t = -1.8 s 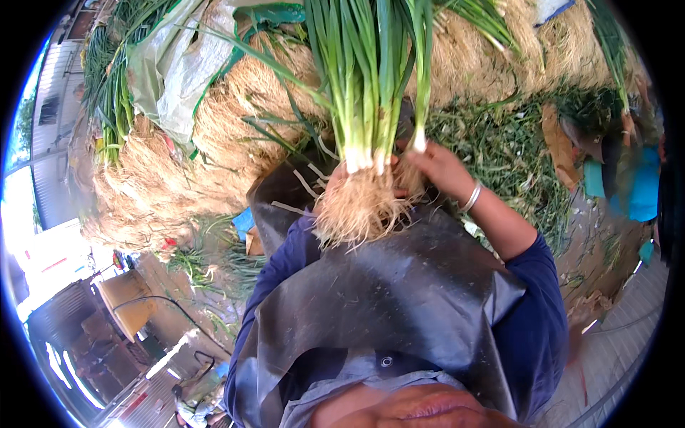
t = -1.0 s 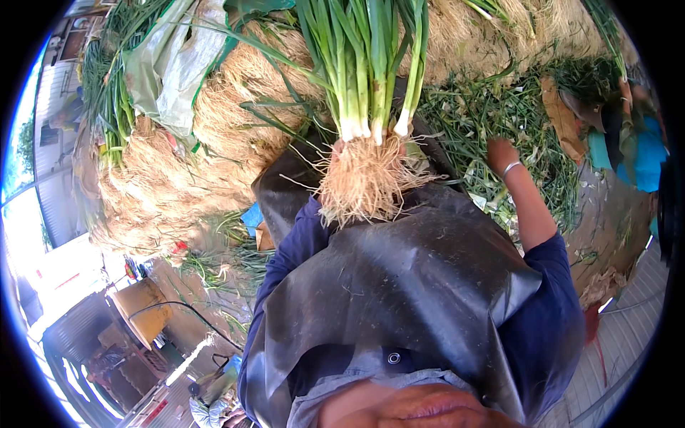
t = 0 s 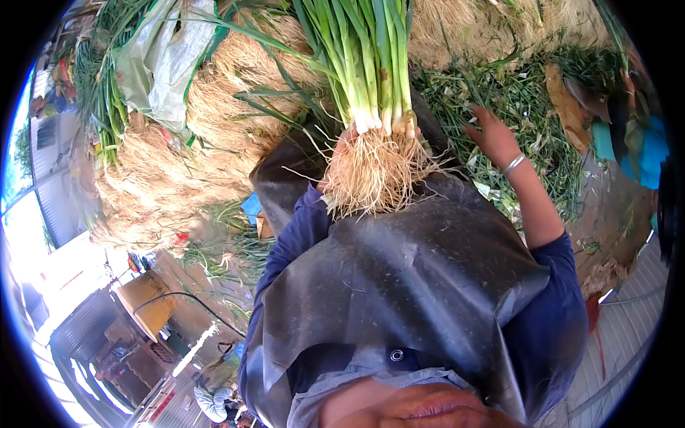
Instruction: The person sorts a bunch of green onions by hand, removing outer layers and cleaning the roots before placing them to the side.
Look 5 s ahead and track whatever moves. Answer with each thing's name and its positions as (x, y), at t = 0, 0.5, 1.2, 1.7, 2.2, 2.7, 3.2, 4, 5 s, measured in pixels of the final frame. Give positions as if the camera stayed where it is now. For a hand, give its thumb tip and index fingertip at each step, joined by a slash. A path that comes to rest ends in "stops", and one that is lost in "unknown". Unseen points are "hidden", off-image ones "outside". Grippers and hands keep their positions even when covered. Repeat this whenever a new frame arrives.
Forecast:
large bunch of green onions: (372, 80) (372, 77) (341, 72) (337, 53) (340, 74) (358, 73) (363, 77) (365, 77) (358, 80)
left hand: (354, 116)/(398, 113) (359, 120)/(390, 120) (324, 132)/(356, 117) (323, 122)/(346, 101) (391, 128)/(382, 102) (355, 117)/(381, 111) (352, 118)/(380, 110) (354, 118)/(388, 120) (346, 129)/(382, 123)
right hand: (463, 123)/(467, 108) (406, 108)/(403, 85) (500, 142)/(497, 138) outside (431, 70)/(432, 77) (443, 121)/(445, 134) (465, 106)/(468, 118) (457, 51)/(448, 54) (403, 145)/(405, 150)

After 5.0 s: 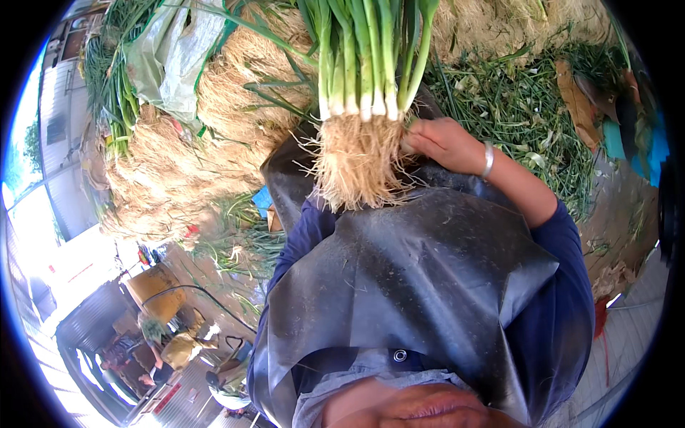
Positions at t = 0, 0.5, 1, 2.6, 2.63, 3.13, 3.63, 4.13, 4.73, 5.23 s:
large bunch of green onions: (364, 70) (376, 71) (364, 59) (272, 184) (262, 197) (221, 373) (258, 320) (287, 265) (284, 260) (281, 257)
left hand: (353, 117)/(389, 112) (358, 116)/(395, 112) (323, 103)/(386, 97) (298, 196)/(322, 173) (300, 198)/(323, 176) (257, 358)/(255, 341) (281, 293)/(279, 285) (307, 235)/(309, 228) (317, 227)/(318, 226) (264, 190)/(260, 186)
right hand: (410, 133)/(412, 138) (423, 108)/(426, 113) (433, 79)/(433, 62) (505, 94)/(514, 93) (504, 103)/(518, 101) (182, 273)/(188, 261) (245, 304)/(241, 283) (239, 186)/(246, 175) (321, 120)/(324, 110) (467, 62)/(465, 45)

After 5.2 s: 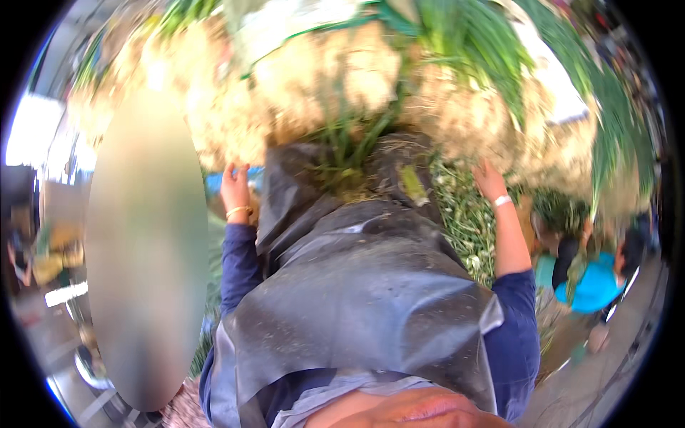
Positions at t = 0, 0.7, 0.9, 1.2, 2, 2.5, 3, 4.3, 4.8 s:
small bunch of green onions: hidden (457, 84) (459, 94) (459, 82) (461, 106) (450, 112) (426, 94) (456, 125) (446, 125)
left hand: (248, 166)/(245, 161) (431, 118)/(431, 120) (434, 155)/(432, 151) (436, 142)/(435, 137) (439, 152)/(432, 140) (421, 153)/(415, 135) (440, 131)/(444, 136) (450, 162)/(456, 166) (441, 154)/(449, 155)
right hand: (474, 170)/(479, 158) (437, 142)/(439, 137) (448, 122)/(451, 114) (450, 164)/(450, 160) (480, 230)/(480, 229) (448, 191)/(452, 200) (492, 123)/(500, 121) (498, 129)/(490, 132) (490, 229)/(488, 231)

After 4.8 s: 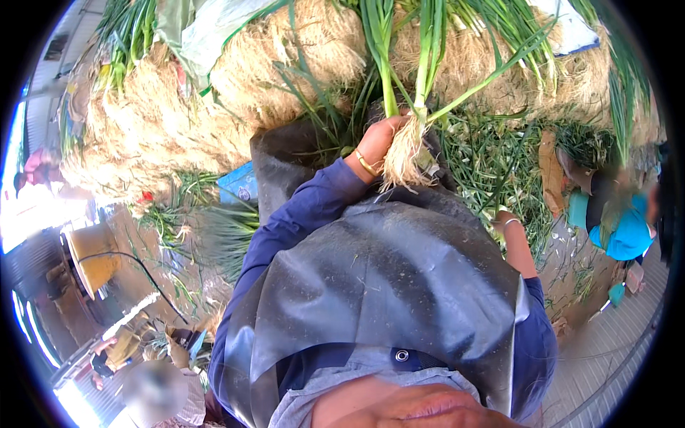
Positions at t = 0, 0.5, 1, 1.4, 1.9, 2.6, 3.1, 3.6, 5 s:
small bunch of green onions: (407, 83) (389, 88) (402, 99) (413, 101) (405, 101) (412, 104) (407, 64) (301, 24) (359, 72)
left hand: (408, 118)/(419, 118) (376, 117)/(389, 123) (389, 123)/(404, 121) (402, 126)/(416, 132) (395, 124)/(417, 135) (410, 117)/(427, 133) (398, 101)/(423, 121) (300, 55)/(337, 51) (377, 104)/(378, 110)
right hand: (494, 180)/(493, 181) (440, 160)/(434, 159) (454, 155)/(455, 161) (424, 146)/(424, 141) (411, 88)/(407, 92) (428, 129)/(420, 116) (428, 118)/(421, 105) (482, 156)/(482, 134) (400, 54)/(402, 61)

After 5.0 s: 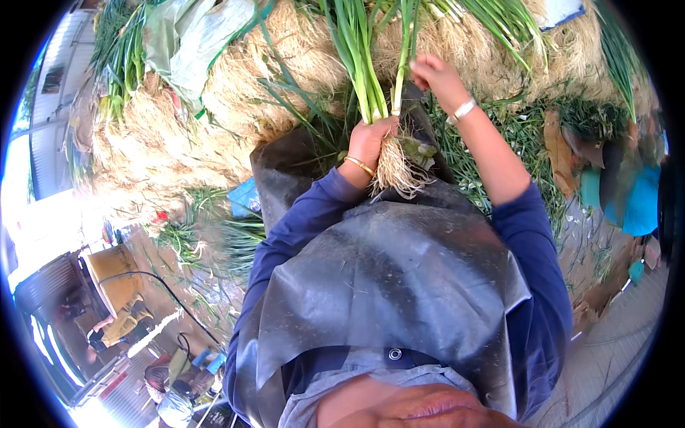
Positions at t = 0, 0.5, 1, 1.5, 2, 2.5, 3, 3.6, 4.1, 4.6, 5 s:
small bunch of green onions: (372, 88) (383, 91) (375, 81) (372, 80) (386, 94) (365, 82) (362, 83) (390, 99) (374, 85) (389, 93) (377, 90)
left hand: (392, 118)/(394, 125) (403, 126)/(406, 134) (387, 118)/(401, 121) (387, 125)/(405, 121) (405, 125)/(416, 126) (372, 122)/(392, 115) (383, 127)/(394, 116) (405, 141)/(424, 141) (387, 124)/(398, 120) (401, 127)/(416, 130) (388, 128)/(408, 122)
right hand: (410, 66)/(412, 73) (462, 141)/(465, 122) (407, 150)/(408, 148) (501, 77)/(505, 75) (413, 88)/(413, 96) (494, 155)/(497, 151) (448, 63)/(450, 67) (473, 145)/(466, 152) (499, 40)/(502, 31) (410, 95)/(412, 106) (455, 145)/(450, 148)

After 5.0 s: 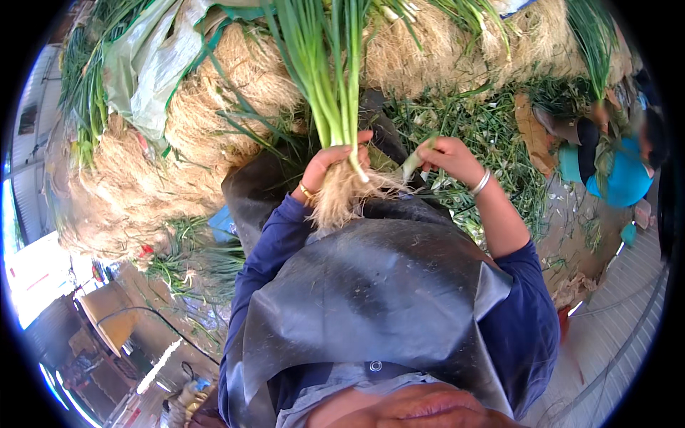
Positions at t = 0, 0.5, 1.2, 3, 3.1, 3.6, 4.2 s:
left hand: (349, 148)/(370, 137) (335, 144)/(351, 132) (351, 149)/(367, 145) (336, 140)/(363, 133) (328, 141)/(359, 128) (332, 143)/(355, 132) (330, 141)/(353, 134)
right hand: (422, 153)/(418, 155) (429, 47)/(435, 50) (360, 121)/(369, 132) (438, 67)/(445, 62) (409, 73)/(421, 73) (362, 85)/(369, 95) (366, 146)/(365, 122)

